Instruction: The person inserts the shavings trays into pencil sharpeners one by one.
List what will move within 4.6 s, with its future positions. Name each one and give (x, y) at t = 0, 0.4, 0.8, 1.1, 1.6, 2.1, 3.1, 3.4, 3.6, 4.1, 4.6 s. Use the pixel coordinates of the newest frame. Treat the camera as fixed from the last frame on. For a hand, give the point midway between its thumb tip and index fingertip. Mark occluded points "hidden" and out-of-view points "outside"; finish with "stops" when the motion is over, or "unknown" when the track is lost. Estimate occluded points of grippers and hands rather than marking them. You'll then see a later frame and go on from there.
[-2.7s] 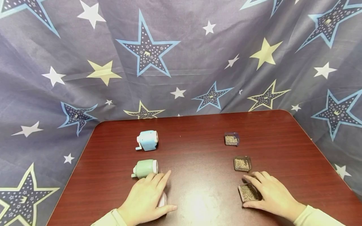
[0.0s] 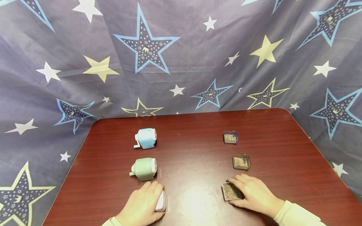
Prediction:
clear pinkish shavings tray: (232, 191) (227, 191) (223, 192) (219, 192) (214, 193) (209, 194) (201, 195) (197, 195) (196, 196) (192, 195) (188, 195)
right hand: (224, 190) (218, 190) (214, 191) (211, 191) (206, 192) (202, 193) (195, 194) (191, 195) (190, 195) (186, 195) (182, 195)

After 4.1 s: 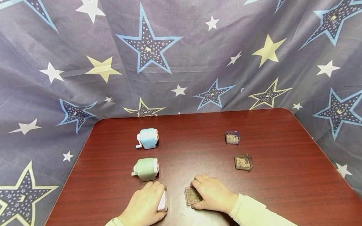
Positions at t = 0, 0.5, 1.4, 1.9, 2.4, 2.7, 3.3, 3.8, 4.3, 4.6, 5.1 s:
clear pinkish shavings tray: (194, 195) (190, 195) (189, 195) (188, 195) (184, 196) (181, 197) (177, 198) stops
right hand: (188, 195) (184, 196) (184, 194) (187, 194) (183, 195) (180, 195) (176, 197) (173, 197) stops

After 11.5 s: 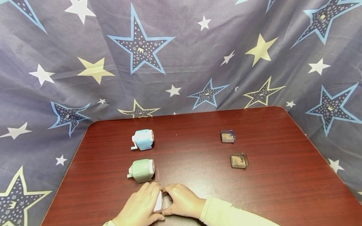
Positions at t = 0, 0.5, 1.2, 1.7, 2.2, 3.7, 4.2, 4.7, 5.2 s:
left hand: (160, 203) (163, 199) (161, 199) (158, 187) (147, 163) (149, 164) (149, 166) (149, 170) (148, 170)
right hand: (158, 202) (158, 201) (169, 197) (186, 185) (202, 170) (233, 159) stops

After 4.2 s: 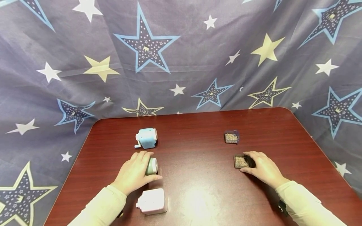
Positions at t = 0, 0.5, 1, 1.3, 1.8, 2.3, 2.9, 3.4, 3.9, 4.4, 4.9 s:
smoky dark shavings tray: (243, 161) (242, 161) (242, 161) (241, 161) (237, 162) (233, 163) (229, 163) (224, 164) (220, 164) (217, 165) (215, 165)
right hand: (237, 160) (236, 160) (236, 160) (235, 160) (231, 160) (228, 161) (224, 162) (220, 162) (216, 163) (212, 163) (210, 164)

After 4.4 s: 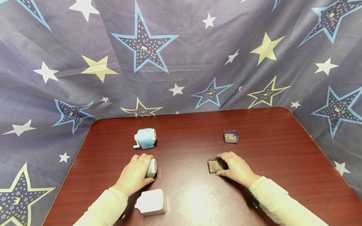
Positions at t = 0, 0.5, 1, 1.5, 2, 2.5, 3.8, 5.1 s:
smoky dark shavings tray: (216, 165) (214, 165) (211, 166) (210, 166) (209, 165) (207, 166) (199, 167) (190, 168)
right hand: (212, 163) (209, 164) (206, 164) (206, 165) (205, 165) (203, 165) (196, 168) (187, 170)

